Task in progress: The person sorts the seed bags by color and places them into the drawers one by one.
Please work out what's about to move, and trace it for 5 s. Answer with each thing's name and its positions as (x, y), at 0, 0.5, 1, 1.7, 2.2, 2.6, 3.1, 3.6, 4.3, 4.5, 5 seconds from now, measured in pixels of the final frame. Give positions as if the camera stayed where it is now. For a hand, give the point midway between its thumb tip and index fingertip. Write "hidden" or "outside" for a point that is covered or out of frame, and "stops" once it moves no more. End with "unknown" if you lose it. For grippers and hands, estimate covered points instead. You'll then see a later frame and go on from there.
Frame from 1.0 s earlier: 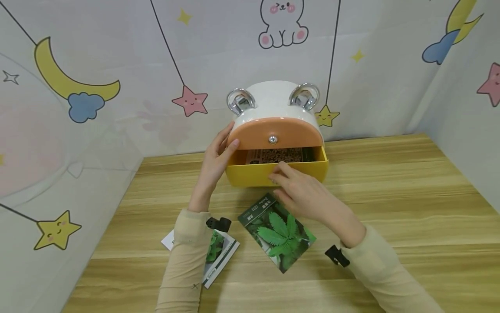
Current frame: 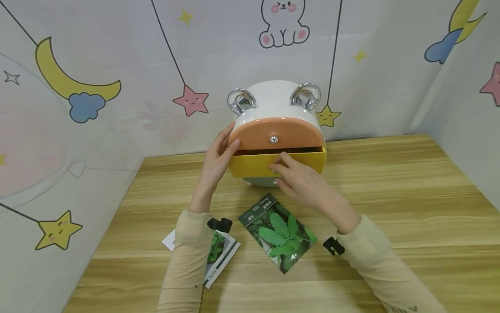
right hand: (267, 175) (266, 172) (265, 170) (265, 169) (265, 169) (265, 169) (266, 172) (269, 185) (268, 189) stops

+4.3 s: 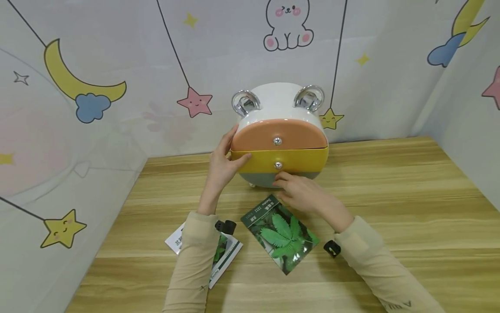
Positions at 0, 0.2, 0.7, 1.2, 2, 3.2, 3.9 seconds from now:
gray-green drawer: (272, 180) (272, 180) (273, 180) (275, 180) (279, 182) (282, 189) (283, 192)
right hand: (270, 190) (270, 190) (270, 190) (270, 190) (270, 194) (270, 210) (271, 218)

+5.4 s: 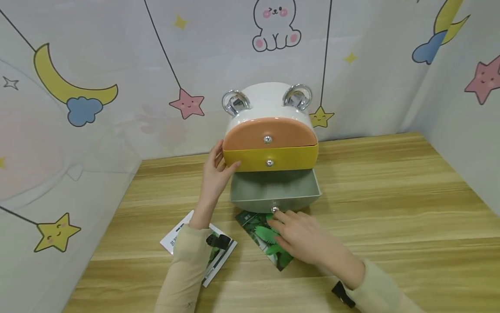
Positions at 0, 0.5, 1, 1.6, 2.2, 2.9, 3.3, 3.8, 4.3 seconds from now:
dark green seed bag: (270, 236) (270, 236) (270, 236) (270, 236) (273, 233) (276, 233) (279, 234) stops
left hand: (228, 150) (225, 167) (246, 209) (254, 232) (260, 232) (261, 234) (261, 238) (265, 245) (267, 240)
right hand: (267, 229) (269, 236) (271, 236) (267, 238) (268, 244) (272, 246) (278, 252) (289, 259) (300, 251)

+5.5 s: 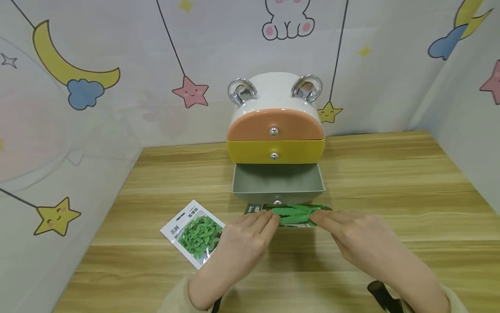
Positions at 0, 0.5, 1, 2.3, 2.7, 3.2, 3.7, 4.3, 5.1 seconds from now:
dark green seed bag: (287, 216) (286, 201) (282, 190) (279, 177) stops
left hand: (267, 217) (269, 203) (265, 195) (266, 181) (265, 180) (265, 182) (263, 197) (250, 220) (204, 245)
right hand: (317, 222) (320, 210) (313, 196) (297, 180) (292, 182) (292, 185) (285, 194) (264, 216) (233, 241)

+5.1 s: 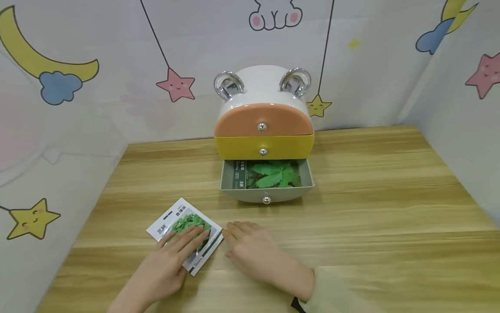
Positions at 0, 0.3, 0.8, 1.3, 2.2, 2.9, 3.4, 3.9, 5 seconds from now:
white seed bag with green leaves: (187, 235) (187, 235) (187, 236) (187, 237) (194, 232) (203, 225) (218, 226) (237, 223) (263, 196)
left hand: (192, 245) (180, 238) (174, 234) (176, 234) (177, 237) (177, 228) (188, 227) (203, 230) (234, 207)
right hand: (222, 240) (203, 244) (193, 249) (191, 256) (203, 249) (219, 232) (243, 230) (266, 222) (295, 204)

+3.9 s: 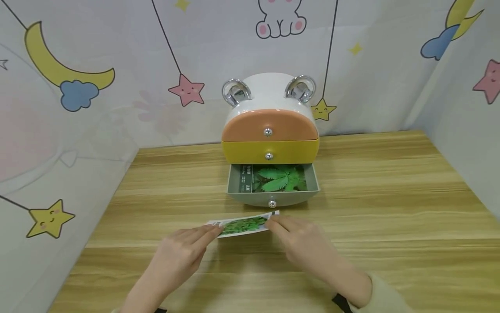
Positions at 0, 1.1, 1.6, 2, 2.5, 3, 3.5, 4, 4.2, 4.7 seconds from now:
white seed bag with green leaves: (243, 225) (268, 199) (270, 187) (273, 184) (273, 179) stops
left hand: (210, 231) (240, 209) (245, 197) (255, 193) (256, 186) (256, 182) (253, 183) (241, 172) (236, 165) (227, 145)
right hand: (271, 224) (299, 207) (298, 195) (299, 189) (296, 183) (295, 179) (291, 189) (281, 206) (275, 211) (265, 212)

